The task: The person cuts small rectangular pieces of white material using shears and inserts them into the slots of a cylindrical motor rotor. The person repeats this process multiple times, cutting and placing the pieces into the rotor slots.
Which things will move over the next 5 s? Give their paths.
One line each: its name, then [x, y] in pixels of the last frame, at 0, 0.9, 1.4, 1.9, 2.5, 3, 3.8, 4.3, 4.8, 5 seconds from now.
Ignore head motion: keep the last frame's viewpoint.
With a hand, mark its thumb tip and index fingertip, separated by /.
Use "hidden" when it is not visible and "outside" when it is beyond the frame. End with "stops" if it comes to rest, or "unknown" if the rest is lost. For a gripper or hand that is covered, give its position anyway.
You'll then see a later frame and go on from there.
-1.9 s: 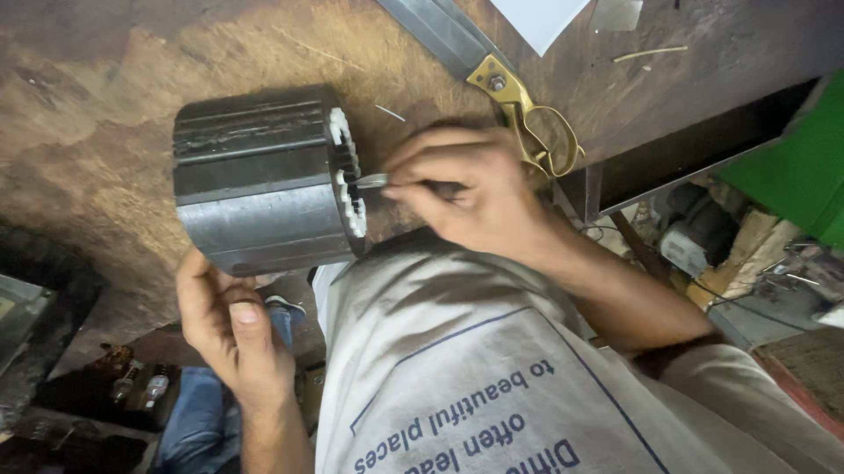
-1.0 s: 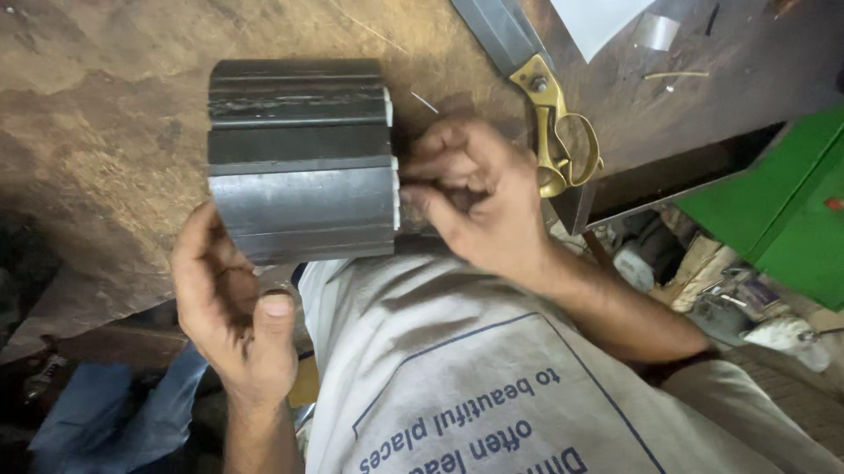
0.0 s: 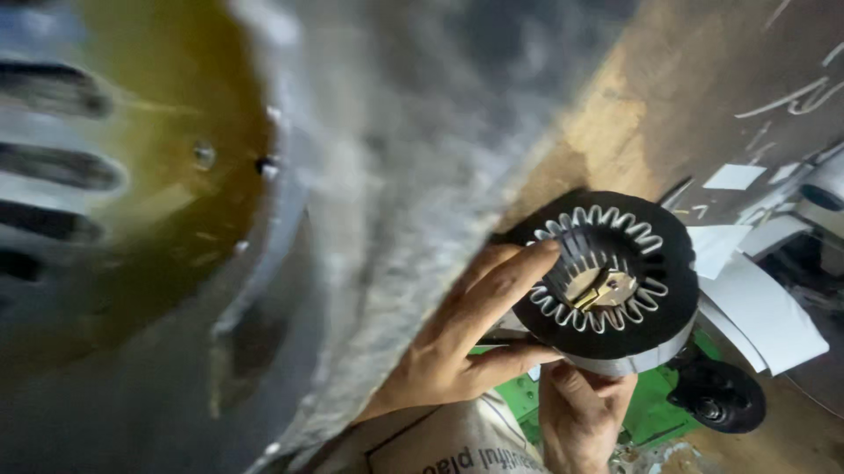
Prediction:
dark cylindrical slotted motor core: [603, 282] [651, 242] [690, 246] [452, 191] [531, 221] [609, 270] [624, 427] outside outside outside
large brass-handled shears: [600, 283] [600, 283] [600, 283] [600, 283] [600, 283] [600, 283] [600, 283] [600, 283] [600, 283] [635, 380]
small white insulation piece: hidden hidden hidden hidden hidden hidden hidden [538, 272] outside outside
left hand: [546, 373]/[530, 258] [558, 336]/[548, 216] [561, 311]/[567, 204] [556, 304]/[503, 220] [570, 313]/[548, 217] [558, 334]/[551, 232] [495, 291]/[499, 278] [535, 263]/[526, 247] outside outside
right hand: [555, 362]/[583, 312] [548, 362]/[582, 314] [554, 359]/[587, 313] [558, 338]/[608, 290] [556, 348]/[598, 296] [561, 308]/[609, 277] [538, 340]/[592, 325] [534, 362]/[588, 335] [587, 438]/[660, 415] [578, 443]/[630, 417]

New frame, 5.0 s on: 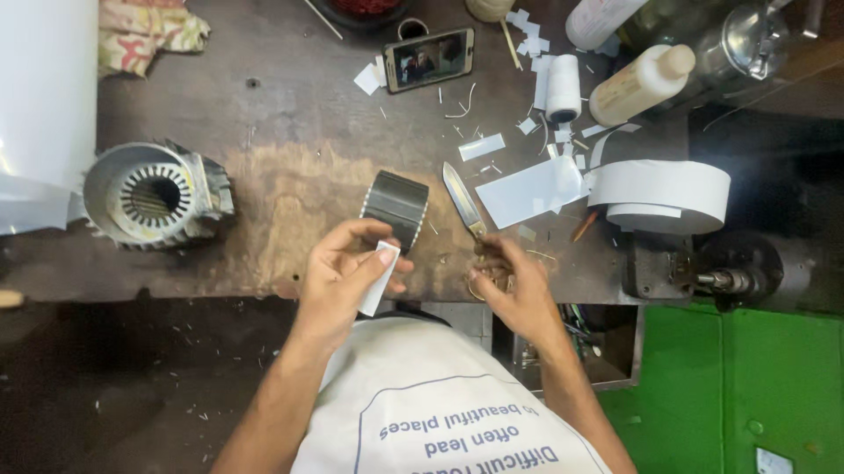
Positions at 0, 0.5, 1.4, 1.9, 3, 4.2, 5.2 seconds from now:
large brass-handled shears: [477, 230] [467, 224] [478, 335] [462, 335] [459, 337] [488, 258] [488, 258]
small white insulation piece: [378, 278] [391, 276] [387, 289] [395, 267] [391, 268] [452, 342] [439, 279]
left hand: [386, 253]/[389, 232] [403, 256]/[412, 239] [405, 273]/[420, 252] [413, 271]/[412, 265] [411, 271]/[410, 267] [438, 342]/[435, 331] [427, 303]/[414, 273]
right hand: [473, 278]/[482, 243] [478, 274]/[483, 251] [562, 354]/[506, 382] [539, 358]/[486, 376] [495, 370]/[480, 364] [443, 365]/[442, 326] [434, 282]/[439, 281]

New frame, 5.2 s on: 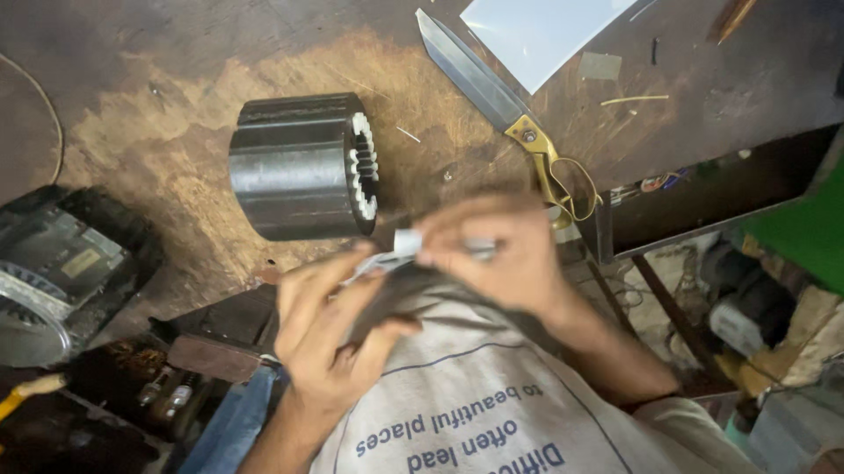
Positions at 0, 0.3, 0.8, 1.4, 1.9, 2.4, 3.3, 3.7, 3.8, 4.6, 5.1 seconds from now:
dark cylindrical slotted motor core: [303, 167] [303, 167] [303, 167] [326, 173] [331, 186] [296, 199] [311, 202] stops
large brass-handled shears: [526, 133] [526, 133] [526, 133] [526, 133] [526, 133] [526, 133] [526, 133] [526, 133] [526, 133] [545, 125] [572, 292]
small white insulation piece: [419, 246] [422, 187] [430, 181] hidden hidden [439, 143] hidden hidden hidden hidden hidden
small white insulation piece: outside outside outside outside outside outside outside outside outside [423, 284] [389, 290]
left hand: [403, 312]/[367, 273] [286, 295]/[237, 255] [251, 258]/[224, 233] [297, 295]/[257, 236] [278, 296]/[215, 241] [278, 290]/[212, 236] [271, 320]/[203, 284] [341, 341]/[299, 308] [378, 327]/[331, 289] [424, 335]/[426, 317] [456, 378]/[415, 362]
right hand: [417, 245]/[424, 243] [409, 199]/[407, 190] [404, 186]/[403, 181] [456, 201]/[469, 162] [471, 193]/[485, 165] [447, 238]/[456, 196] outside outside [503, 46]/[502, 16] [590, 241]/[591, 200] [632, 408]/[606, 344]

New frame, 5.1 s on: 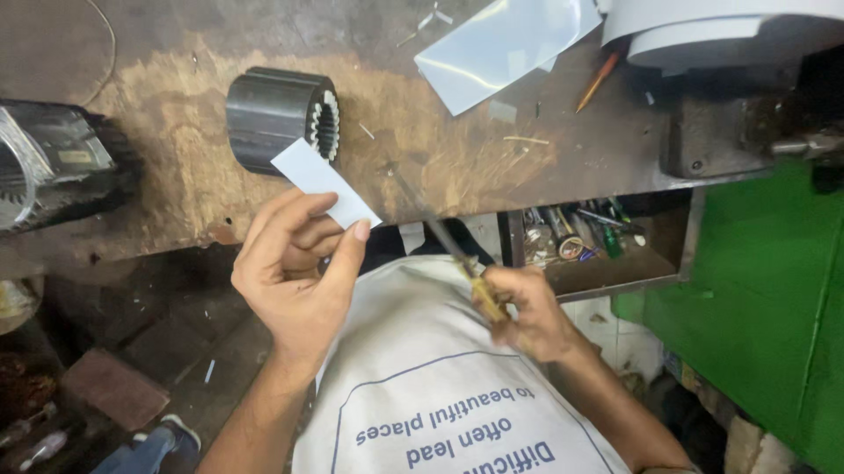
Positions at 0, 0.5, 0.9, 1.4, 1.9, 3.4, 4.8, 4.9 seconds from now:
large brass-handled shears: [472, 279] [461, 261] [474, 250] [489, 242] [492, 231] [498, 201] [494, 221] [492, 220]
small white insulation piece: [327, 186] [353, 181] [363, 183] [379, 159] [361, 142] [374, 120] [388, 158] [387, 149]
left hand: [356, 225]/[331, 195] [395, 241]/[372, 206] [392, 243]/[364, 211] [384, 242]/[361, 196] [364, 205]/[328, 200] [347, 164]/[307, 133] [361, 175]/[336, 148] [361, 164]/[340, 135]
right hand: [491, 330]/[488, 308] [471, 368]/[494, 303] [462, 348]/[494, 304] [466, 313]/[496, 299] [464, 324]/[490, 295] [427, 282]/[459, 275] [434, 281]/[462, 278] [439, 273]/[466, 273]

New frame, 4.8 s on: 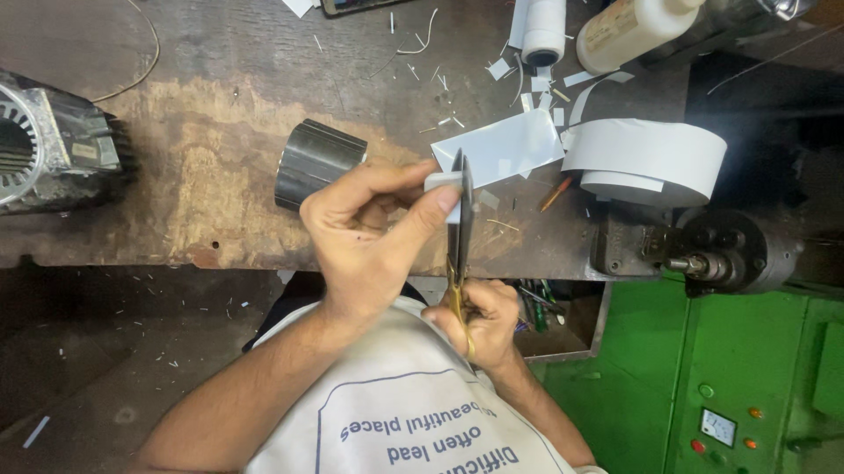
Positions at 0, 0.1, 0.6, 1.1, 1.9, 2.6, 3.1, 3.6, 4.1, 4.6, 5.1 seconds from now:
dark cylindrical slotted motor core: [319, 166] [319, 166] [319, 166] [319, 166] [370, 163] [351, 175] [345, 173] [368, 174] [369, 193] [366, 192] [374, 180]
large brass-handled shears: [456, 274] [453, 274] [464, 201] [487, 186] stops
small white insulation piece: [444, 191] [438, 185] [445, 185] [426, 276] [437, 218] [423, 209] [413, 203] hidden hidden hidden hidden
left hand: [444, 195]/[432, 169] [438, 188]/[427, 161] [427, 220]/[424, 212] [413, 290]/[419, 273] [403, 247]/[383, 159] [374, 272]/[368, 189] [364, 274]/[359, 193] [365, 240]/[318, 157] [344, 234]/[279, 165] [332, 226]/[273, 149] [336, 207]/[277, 130]
right hand: [426, 310]/[448, 312] [427, 305]/[448, 309] [465, 251]/[479, 222] [430, 296]/[432, 278] [426, 220]/[430, 214] [412, 208]/[416, 202] [412, 210]/[416, 202] [410, 219]/[415, 222] [408, 233]/[417, 228] [408, 248]/[420, 235] [403, 233]/[418, 212]

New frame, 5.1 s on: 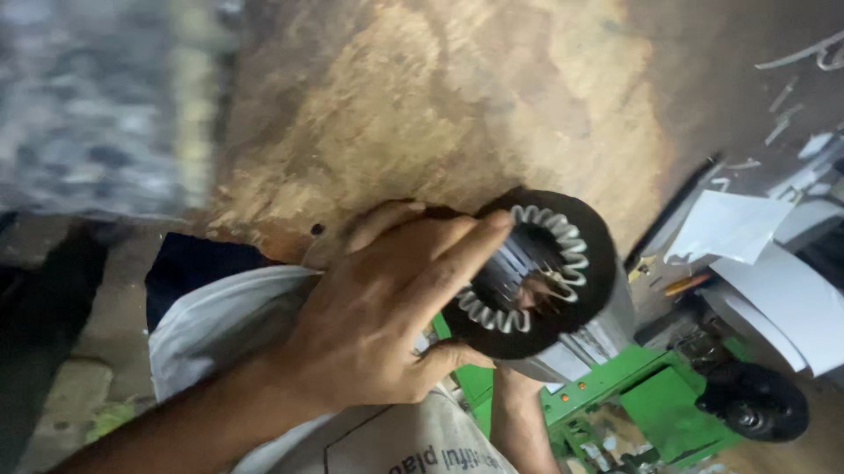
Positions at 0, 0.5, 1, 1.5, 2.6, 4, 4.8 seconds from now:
dark cylindrical slotted motor core: [538, 283] [500, 284] [502, 250] [502, 256] [501, 294] [489, 246] [480, 191]
left hand: [491, 369]/[490, 215] [450, 325]/[466, 228] [475, 216]/[488, 199] [473, 222]/[486, 209] [467, 305]/[477, 228] [439, 199]/[468, 190] [448, 172]/[468, 149]
right hand: [496, 279]/[527, 261] [481, 287]/[525, 281] [514, 288]/[538, 281] [518, 289]/[543, 281] [505, 316]/[527, 310] [516, 325]/[544, 309] [540, 295]/[558, 272]

